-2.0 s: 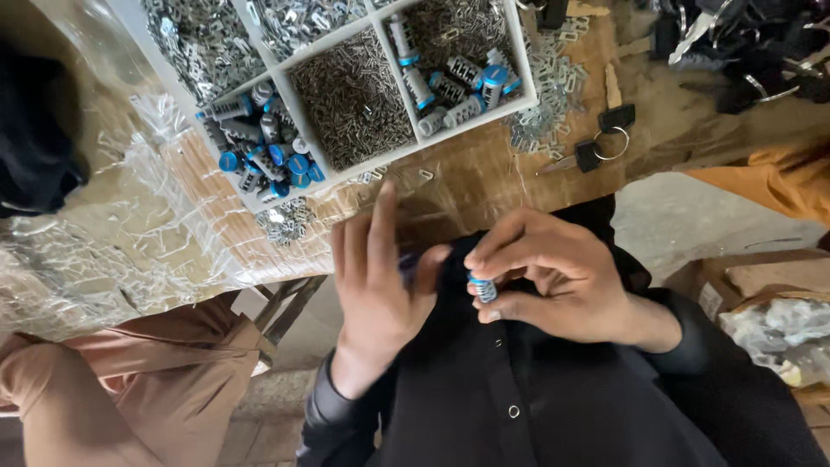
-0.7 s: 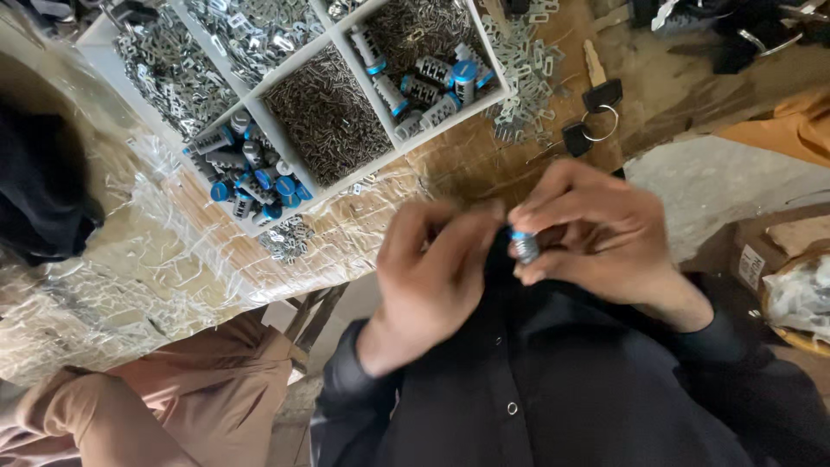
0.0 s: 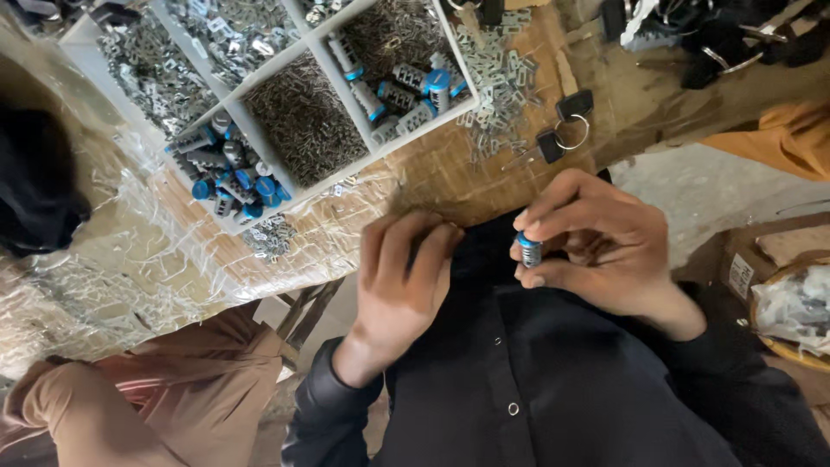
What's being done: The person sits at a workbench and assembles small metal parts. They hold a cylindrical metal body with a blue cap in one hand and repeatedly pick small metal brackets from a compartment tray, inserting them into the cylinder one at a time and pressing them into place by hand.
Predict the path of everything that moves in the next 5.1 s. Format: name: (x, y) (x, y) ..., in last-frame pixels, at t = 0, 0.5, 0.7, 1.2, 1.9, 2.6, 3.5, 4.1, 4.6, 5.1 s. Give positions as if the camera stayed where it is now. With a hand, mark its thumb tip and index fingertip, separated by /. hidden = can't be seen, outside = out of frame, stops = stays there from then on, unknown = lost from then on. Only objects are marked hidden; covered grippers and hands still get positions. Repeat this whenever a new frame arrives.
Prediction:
metal lock cylinder with blue cap: (529, 249) (494, 248) (485, 243) (465, 245) (504, 237) (470, 249) (494, 300) (588, 167) (447, 247) hidden
pair of black-headed keys on a ring: (568, 130) (568, 130) (568, 130) (568, 130) (568, 130) (568, 130) (568, 130) (433, 285) (384, 293) hidden
left hand: (449, 244)/(445, 222) (443, 257)/(446, 239) (387, 236)/(387, 227) (446, 271)/(450, 265) (445, 246)/(440, 239) (461, 258)/(453, 253) (500, 323)/(474, 283) (448, 263)/(407, 224) (390, 286)/(374, 285) (270, 176)/(228, 161)
right hand: (526, 272)/(531, 235) (497, 273)/(497, 232) (484, 270)/(483, 229) (469, 266)/(461, 232) (504, 261)/(508, 219) (478, 272)/(474, 234) (517, 331)/(489, 286) (589, 176)/(587, 150) (456, 245)/(444, 215) (451, 136)/(424, 85)

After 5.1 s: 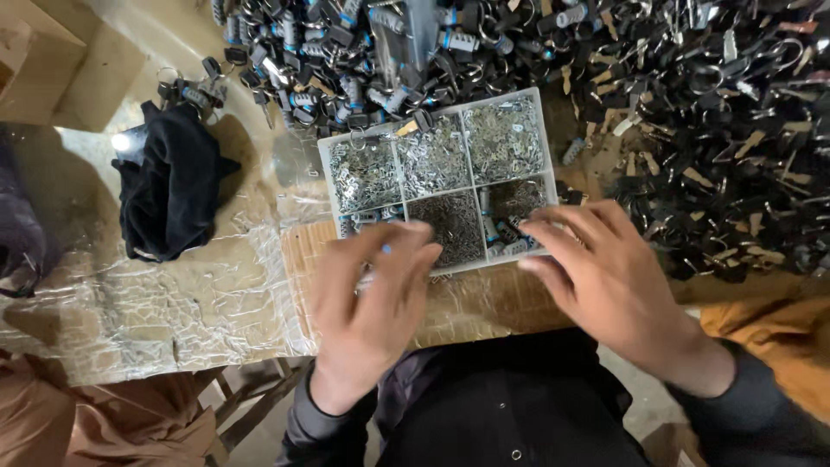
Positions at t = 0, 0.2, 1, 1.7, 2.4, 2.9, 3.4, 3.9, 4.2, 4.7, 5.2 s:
metal lock cylinder with blue cap: hidden hidden (477, 211) (475, 230) (475, 240) (471, 240) (474, 237) (473, 243) (484, 218) (476, 235) (477, 243)
left hand: (432, 264)/(428, 249) (444, 235)/(439, 225) (449, 229)/(442, 222) (449, 241)/(448, 228) (455, 246)/(450, 240) (458, 252)/(449, 251) (445, 246)/(433, 242) (459, 258)/(439, 247) (444, 236)/(444, 224) (455, 242)/(443, 232) (464, 253)/(447, 249)
right hand: (528, 274)/(522, 240) (551, 243)/(532, 223) (489, 206)/(472, 190) (478, 248)/(480, 211) (477, 252)/(484, 225) (475, 248)/(481, 235) (475, 251)/(486, 224) (471, 257)/(480, 236) (479, 238)/(484, 202) (477, 248)/(487, 219) (467, 256)/(480, 236)

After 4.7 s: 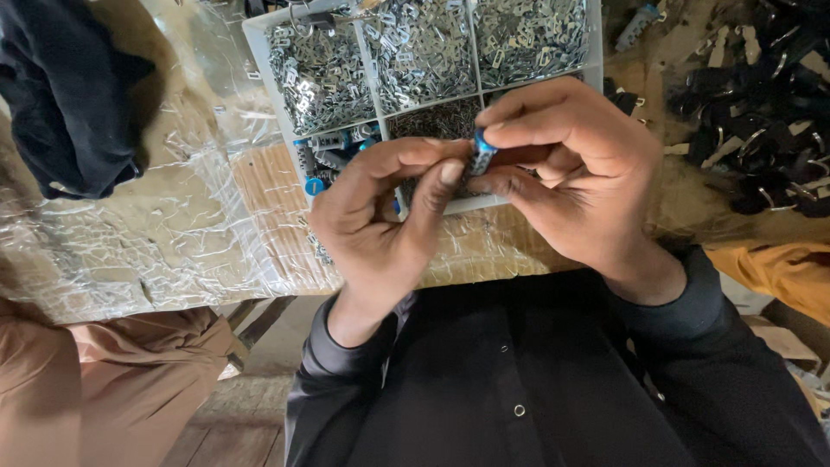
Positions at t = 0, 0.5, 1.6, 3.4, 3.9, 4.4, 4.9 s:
metal lock cylinder with blue cap: (481, 153) (481, 164) (480, 146) (592, 281) (789, 240) (669, 234) (525, 306)
pair of black-headed keys on a ring: hidden hidden hidden hidden (679, 227) (630, 213) (630, 213)
left hand: (451, 163)/(435, 150) (463, 178)/(440, 173) (449, 162)/(430, 155) (525, 219)/(540, 231) (616, 245)/(643, 222) (466, 273)/(467, 265) (403, 286)/(399, 267)
right hand: (482, 169)/(498, 130) (468, 181)/(487, 155) (481, 158)/(493, 121) (586, 299)/(610, 276) (719, 242)/(818, 218) (645, 246)/(693, 215) (519, 325)/(528, 289)

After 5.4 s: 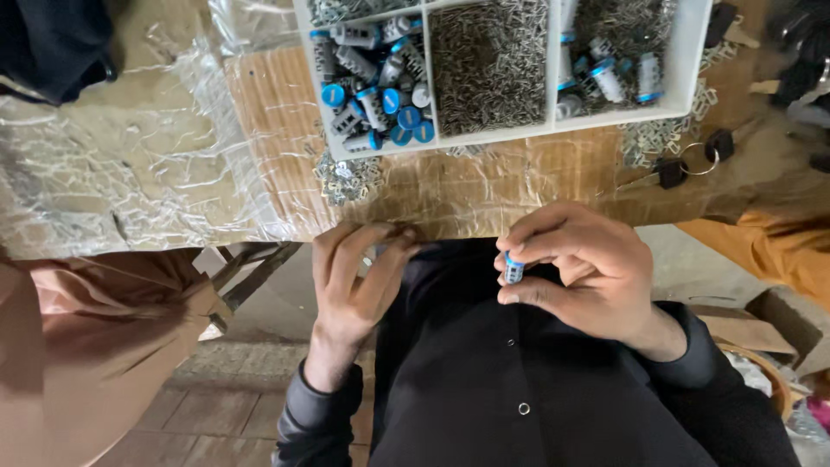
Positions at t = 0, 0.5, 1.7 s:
metal lock cylinder with blue cap: (514, 269) (527, 263) (544, 250)
left hand: (421, 244)/(395, 214) (417, 241)/(373, 196) (533, 259)/(551, 257)
right hand: (507, 294)/(516, 256) (519, 286)/(528, 248) (537, 281)/(551, 239)

